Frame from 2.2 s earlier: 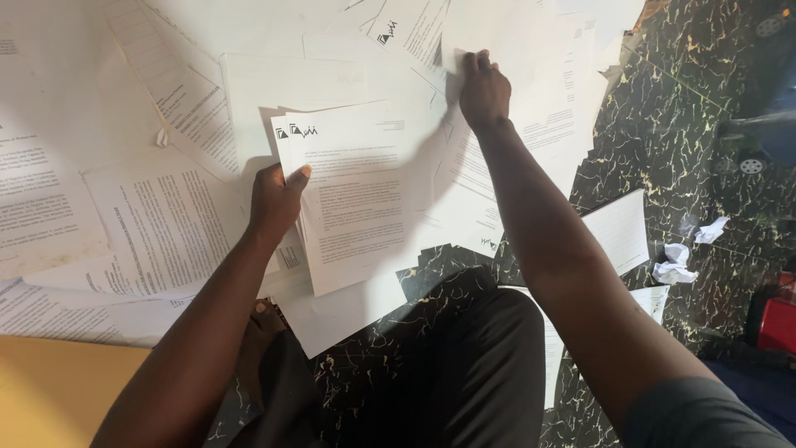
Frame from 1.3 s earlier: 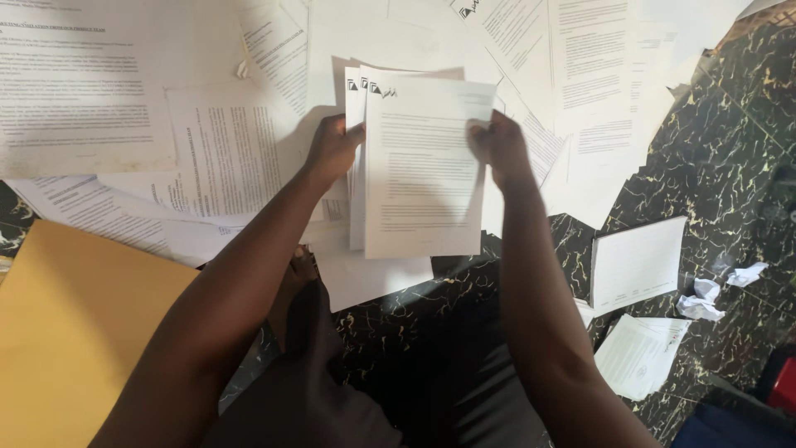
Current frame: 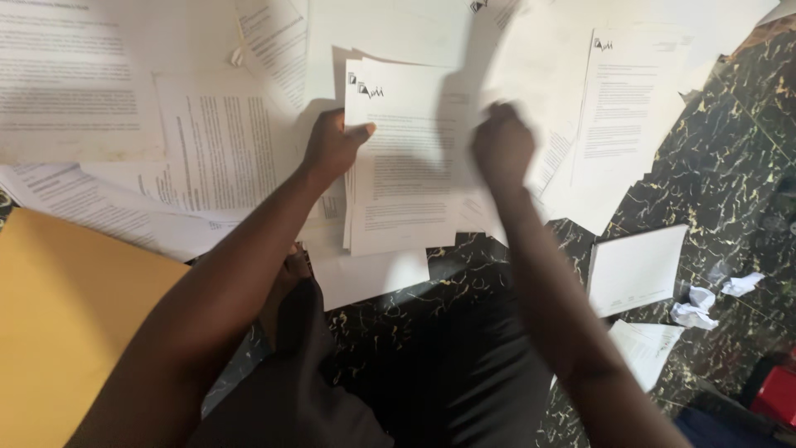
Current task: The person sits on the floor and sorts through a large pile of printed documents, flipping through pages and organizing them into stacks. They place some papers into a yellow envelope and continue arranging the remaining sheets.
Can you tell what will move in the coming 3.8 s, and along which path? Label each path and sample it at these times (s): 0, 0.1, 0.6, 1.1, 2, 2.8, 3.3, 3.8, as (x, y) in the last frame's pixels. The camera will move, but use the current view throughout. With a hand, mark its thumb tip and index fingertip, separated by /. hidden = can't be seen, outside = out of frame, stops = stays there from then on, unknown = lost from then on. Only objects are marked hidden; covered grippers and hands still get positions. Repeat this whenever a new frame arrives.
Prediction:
printed letterhead sheet: (408, 159) (387, 160) hidden hidden hidden hidden hidden hidden
printed letterhead sheet: (529, 81) (465, 131) (398, 162) (396, 162) hidden hidden hidden hidden
letterhead sheet with short text: (522, 14) (522, 14) (522, 14) (514, 18) (432, 156) (443, 145) (424, 153) hidden
printed letterhead sheet: (628, 109) (628, 109) (628, 109) (628, 109) (628, 109) (618, 104) (610, 113) (456, 162)
right hand: (490, 124)/(488, 117) (426, 159)/(422, 151) (454, 99)/(466, 84) (495, 71)/(503, 60) (362, 164)/(363, 167) (564, 121)/(573, 118) (560, 134)/(560, 137) (361, 186)/(365, 182)

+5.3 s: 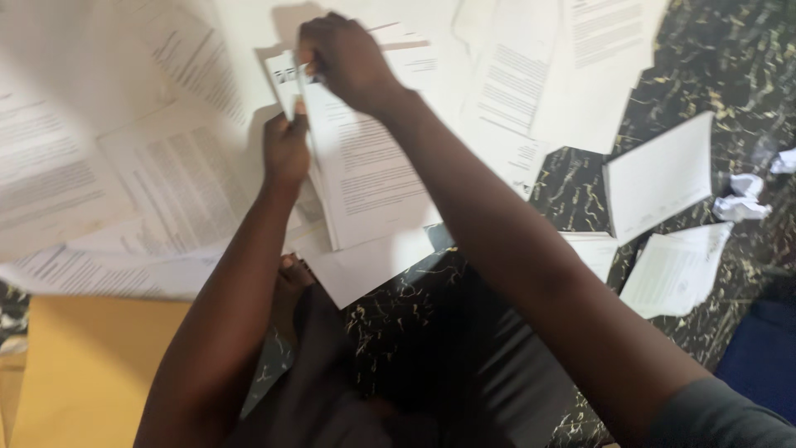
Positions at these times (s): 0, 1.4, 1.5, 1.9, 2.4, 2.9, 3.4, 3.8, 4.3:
stack of letterhead documents: (367, 143) (354, 148) (355, 148) (352, 152) (348, 151) (359, 143) (354, 150) (356, 152) (354, 160)
printed letterhead sheet: (373, 149) (358, 141) (355, 143) (348, 151) (337, 157) hidden hidden hidden hidden
printed letterhead sheet: (607, 37) (592, 27) (590, 23) (589, 8) (433, 128) (374, 171) (368, 174) (356, 178) (334, 193)
printed letterhead sheet: (510, 93) (510, 93) (510, 93) (510, 93) (510, 93) (510, 93) (504, 92) (510, 125) (450, 284)
left hand: (305, 105)/(310, 132) (319, 128)/(317, 121) (319, 128)/(316, 121) (316, 132)/(315, 123) (317, 126)/(314, 119) (330, 120)/(324, 107) (328, 123)/(322, 112) stops
right hand: (312, 60)/(312, 54) (562, 26)/(568, 25) (558, 31)/(567, 28) (544, 33)/(556, 26) (393, 148)/(401, 136) (347, 177)/(356, 171) (507, 173)/(521, 175) (566, 175)/(565, 157) (537, 236)/(512, 231)

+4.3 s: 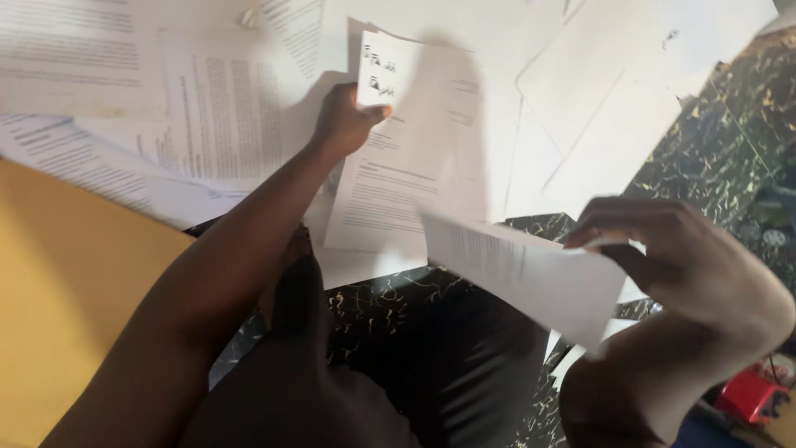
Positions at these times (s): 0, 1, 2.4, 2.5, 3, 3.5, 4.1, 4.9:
stack of letterhead documents: (404, 149) (402, 161) (472, 85) (490, 86) (503, 76) (474, 87) (486, 106) (503, 113)
printed letterhead sheet: (529, 274) (406, 179) hidden hidden hidden hidden hidden hidden
left hand: (388, 108)/(385, 96) (394, 119)/(386, 101) (420, 86)/(409, 52) (424, 86)/(411, 52) (425, 90)/(429, 62) (409, 111)/(408, 79) (406, 106)/(403, 99) (461, 193)/(441, 189)
right hand: (584, 261)/(563, 250) (412, 105)/(416, 70) (498, 111)/(516, 90) (506, 109)/(522, 93) (505, 119)/(521, 102) (473, 126)/(484, 108) (465, 125)/(460, 124) (540, 213)/(531, 211)

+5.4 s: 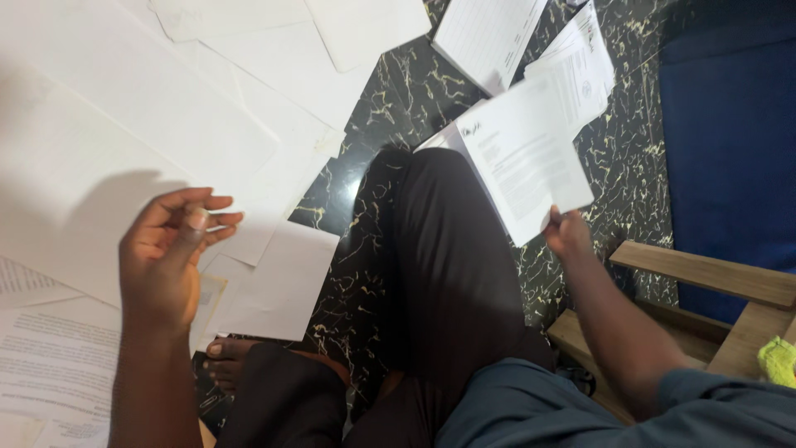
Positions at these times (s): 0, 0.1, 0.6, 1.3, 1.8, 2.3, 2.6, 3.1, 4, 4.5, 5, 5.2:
stack of letterhead documents: (525, 159) (521, 171) (495, 162) (476, 144) stops
thin bundle of printed letters: (14, 225) (14, 225) (14, 225) (14, 225) (58, 216) outside outside (112, 211) outside outside outside outside
left hand: (203, 214)/(208, 195) (197, 214)/(202, 198) (227, 214)/(229, 200) (132, 266)/(24, 280) (99, 257)/(67, 261) (119, 270)/(37, 235) (36, 286)/(50, 255) (117, 241)/(121, 221) (131, 197)/(75, 154) (175, 71)/(125, 0) (126, 36)/outside (125, 41)/outside
right hand: (562, 204)/(554, 199) (552, 218)/(551, 207) (526, 214)/(526, 207) (263, 184)/(256, 163) (196, 196)/(193, 170) (150, 226)/(135, 230) (129, 200)/(112, 160) (188, 167)/(184, 162) outside outside outside outside

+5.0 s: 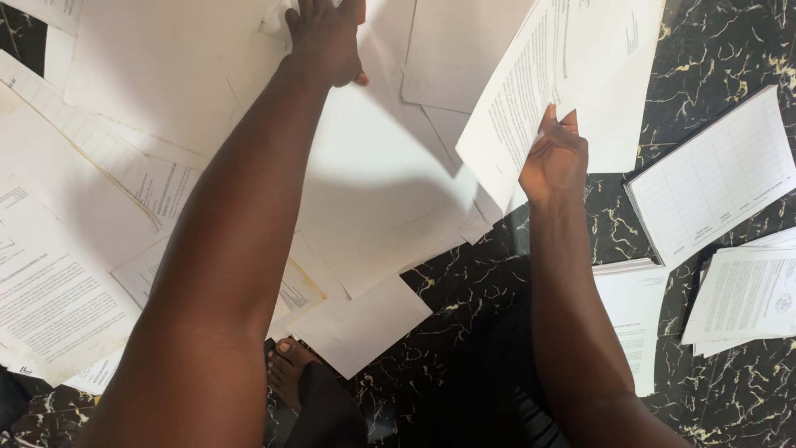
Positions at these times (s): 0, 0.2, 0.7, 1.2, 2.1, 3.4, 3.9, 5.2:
thin bundle of printed letters: (547, 87) (532, 94) (524, 97) (496, 96) (354, 179) (366, 133) (376, 119) (365, 130)
white printed letter: (305, 68) (307, 73) (314, 163) (245, 237) (286, 217) hidden hidden hidden
stained letter with ink stamp: (44, 286) (44, 286) (44, 286) (44, 286) (44, 286) (44, 286) (44, 286) (15, 306)
left hand: (363, 81)/(353, 12) (360, 84)/(349, 30) (283, 95)/(307, 91) (149, 192)/(141, 191) (245, 170)/(263, 153) (328, 166)/(313, 141) (325, 154)/(320, 142) (126, 253)/(34, 257)
right hand: (546, 110)/(544, 83) (539, 113)/(537, 85) (541, 110)/(544, 80) (519, 120)/(526, 81) (398, 169)/(392, 148) (408, 141)/(415, 114) (416, 138)/(419, 123) (405, 153)/(401, 140)

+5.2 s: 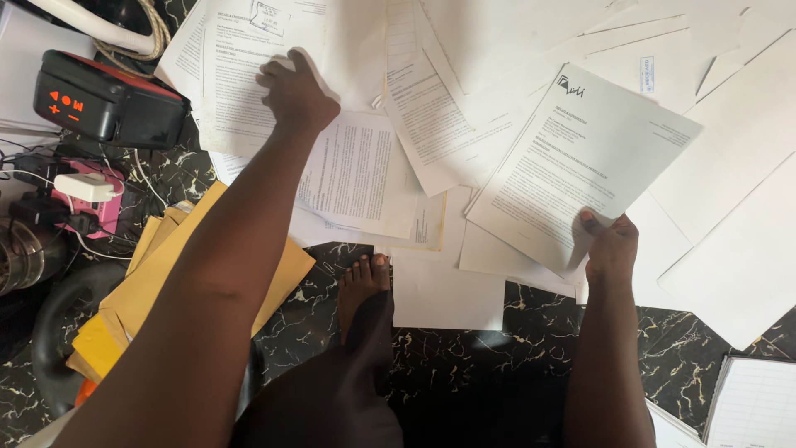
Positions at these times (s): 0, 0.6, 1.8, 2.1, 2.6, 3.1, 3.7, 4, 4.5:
stained letter with ink stamp: (259, 68) (376, 60) outside outside outside outside stops
white sheet with blank back: (740, 255) (740, 255) (740, 255) (740, 255) (740, 255) (740, 255) (740, 255) (787, 262) outside
left hand: (329, 100)/(286, 50) (389, 88)/(385, 47) (545, 154)/(545, 84) (596, 164)/(600, 149) (576, 247)/(575, 245) (568, 240)/(569, 238) (557, 187)/(560, 153) (542, 167)/(547, 140) (564, 159)/(563, 133)
right hand: (584, 212)/(588, 201) (587, 213)/(627, 197) (642, 197)/(637, 203) (692, 229)/(691, 215) (684, 446)/(690, 442) outside (670, 265)/(733, 271) (662, 268)/(700, 261) (744, 243)/(758, 223)

